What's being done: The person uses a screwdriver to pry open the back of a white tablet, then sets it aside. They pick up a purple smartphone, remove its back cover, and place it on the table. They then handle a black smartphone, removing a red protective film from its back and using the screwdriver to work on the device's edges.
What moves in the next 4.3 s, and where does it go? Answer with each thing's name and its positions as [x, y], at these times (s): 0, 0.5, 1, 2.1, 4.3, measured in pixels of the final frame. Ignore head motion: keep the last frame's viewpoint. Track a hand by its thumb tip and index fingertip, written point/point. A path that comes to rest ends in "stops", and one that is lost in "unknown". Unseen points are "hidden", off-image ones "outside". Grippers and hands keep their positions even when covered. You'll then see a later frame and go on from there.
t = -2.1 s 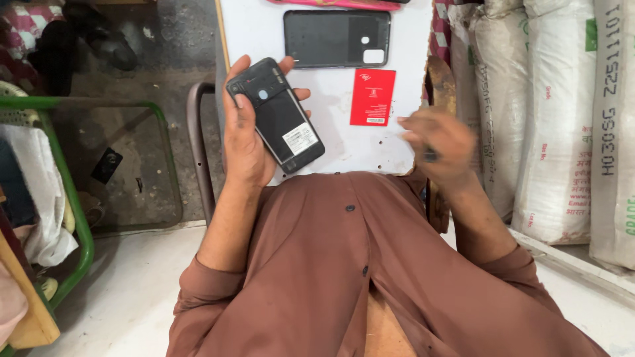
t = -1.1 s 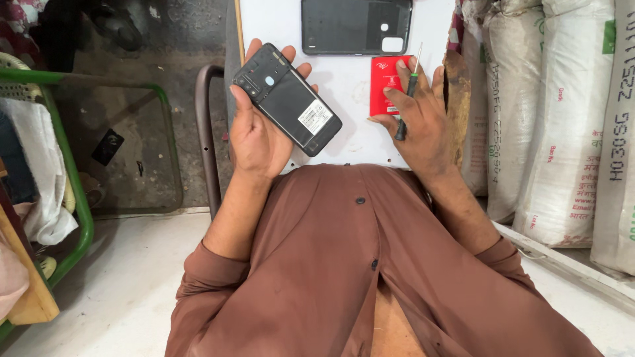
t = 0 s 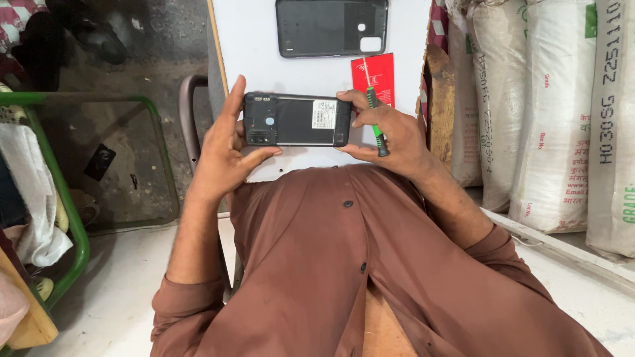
black smartphone with white label: [297, 120] [313, 177] [326, 196] [313, 111] [313, 111]
green and black screwdriver: [374, 109] [394, 172] [400, 188] [446, 77] hidden
red phone battery: [373, 82] [373, 82] [373, 82] [406, 80] hidden
left hand: [282, 152]/[241, 77] [300, 201]/[280, 160] [311, 220]/[295, 177] [297, 145]/[278, 88] [302, 141]/[282, 73]
right hand: [341, 151]/[358, 125] [365, 186]/[381, 148] [365, 196]/[388, 174] [392, 92]/[430, 70] unknown

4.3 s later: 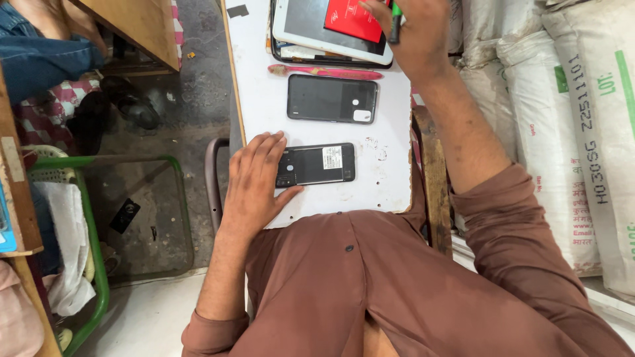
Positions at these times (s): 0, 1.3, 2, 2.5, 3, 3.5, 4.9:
black smartphone with white label: [312, 165] [323, 162] [326, 160] [322, 159] [325, 156] stops
green and black screwdriver: hidden [394, 145] [390, 139] [396, 139] [432, 146] [421, 154] [396, 143]
left hand: [302, 191]/[283, 137] [324, 185]/[305, 132] [325, 179]/[307, 137] [324, 183]/[308, 138] [323, 183]/[315, 138] [320, 181]/[313, 140] [320, 181]/[316, 135]

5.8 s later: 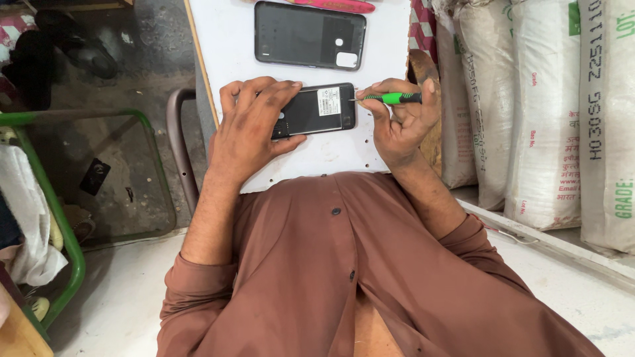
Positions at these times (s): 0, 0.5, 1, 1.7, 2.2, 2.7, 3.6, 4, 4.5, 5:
green and black screwdriver: [386, 98] [371, 100] [362, 102] [356, 93] [366, 88] [366, 85] [380, 86] [397, 81] [379, 93] [375, 93]
left hand: [303, 141]/[297, 85] [303, 141]/[296, 86] [304, 141]/[297, 84] [303, 141]/[296, 83] [305, 140]/[298, 84] [302, 141]/[296, 84] [308, 140]/[295, 89] [321, 119]/[317, 91] [334, 135]/[331, 93] [333, 135]/[329, 96]
right hand: [368, 100]/[427, 84] [346, 106]/[387, 88] [344, 103]/[365, 90] [347, 107]/[355, 82] [351, 103]/[369, 68] [357, 90]/[369, 60] [373, 90]/[404, 62] [390, 85]/[440, 52] [372, 98]/[408, 71] [368, 101]/[400, 75]

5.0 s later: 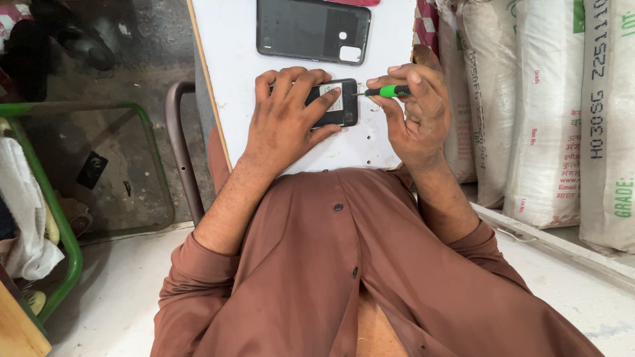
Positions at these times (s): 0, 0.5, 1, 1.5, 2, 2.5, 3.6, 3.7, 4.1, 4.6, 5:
green and black screwdriver: [383, 91] [377, 93] [363, 94] [368, 87] [417, 75] [424, 82] [426, 81] [427, 81] [417, 82] [387, 106] [379, 109]
left hand: [338, 133]/[335, 94] [337, 133]/[334, 94] [336, 133]/[334, 94] [337, 133]/[334, 95] [338, 114]/[339, 93] [339, 102]/[338, 107] [339, 100]/[341, 102] [332, 102]/[333, 102] [321, 116]/[312, 94] [299, 144]/[285, 75] [286, 144]/[275, 72]
right hand: [375, 99]/[409, 74] [368, 99]/[399, 74] [357, 101]/[369, 80] [357, 93]/[373, 68] [413, 74]/[471, 44] [425, 79]/[472, 55] [427, 79]/[471, 53] [425, 80]/[472, 50] [413, 84]/[466, 52] [379, 111]/[417, 83] [365, 115]/[397, 98]

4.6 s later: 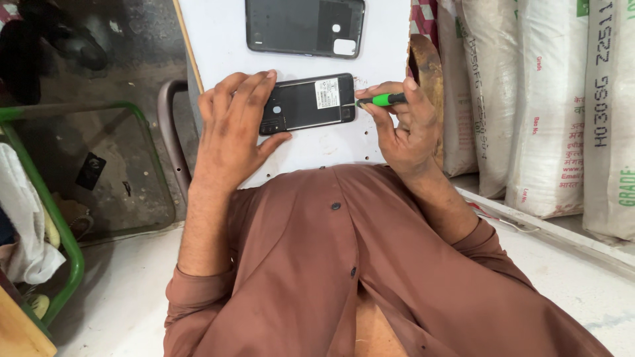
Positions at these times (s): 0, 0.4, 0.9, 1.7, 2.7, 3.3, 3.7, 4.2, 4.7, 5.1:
black smartphone with white label: [306, 104] [304, 103] [306, 103] [306, 104] [303, 121] stops
green and black screwdriver: [378, 100] [369, 104] [353, 110] [355, 105] [348, 124] [353, 126] [351, 135] [346, 138] [348, 129] [353, 117]
left hand: [291, 141]/[273, 72] [278, 142]/[262, 69] [280, 142]/[258, 67] [272, 140]/[254, 73] [228, 174]/[207, 156] [247, 158]/[233, 139] [251, 151]/[239, 133] [253, 149]/[242, 131] [258, 144]/[241, 119] [301, 152]/[284, 91]
right hand: [370, 105]/[407, 76] [356, 110]/[386, 92] [356, 108]/[360, 102] [351, 113]/[354, 94] [359, 134]/[346, 120] [343, 136]/[344, 124] [344, 140]/[347, 127] [339, 145]/[352, 128] [345, 137]/[351, 122] [343, 124]/[358, 103]

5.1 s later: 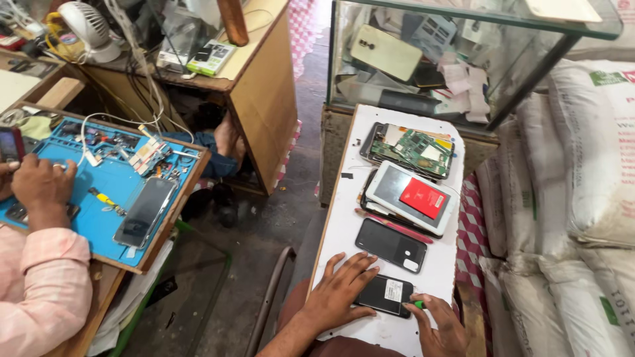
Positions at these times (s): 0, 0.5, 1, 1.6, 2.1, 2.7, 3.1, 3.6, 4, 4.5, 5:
green and black screwdriver: [418, 304] [414, 303] [421, 302] [421, 295] [422, 291] [413, 291] [413, 292] [413, 296] [413, 296] [415, 295] [409, 293]
left hand: [373, 316]/[377, 268] [374, 311]/[376, 270] [375, 311]/[377, 275] [378, 303]/[379, 266] stops
right hand: [409, 309]/[425, 294] [414, 308]/[419, 294] [414, 309]/[428, 293] [413, 299]/[423, 284] [416, 296]/[428, 280] [410, 297]/[416, 283] [408, 298]/[415, 284] [408, 303]/[410, 292] [403, 304]/[408, 291] [415, 301]/[415, 287] [404, 304]/[407, 290]

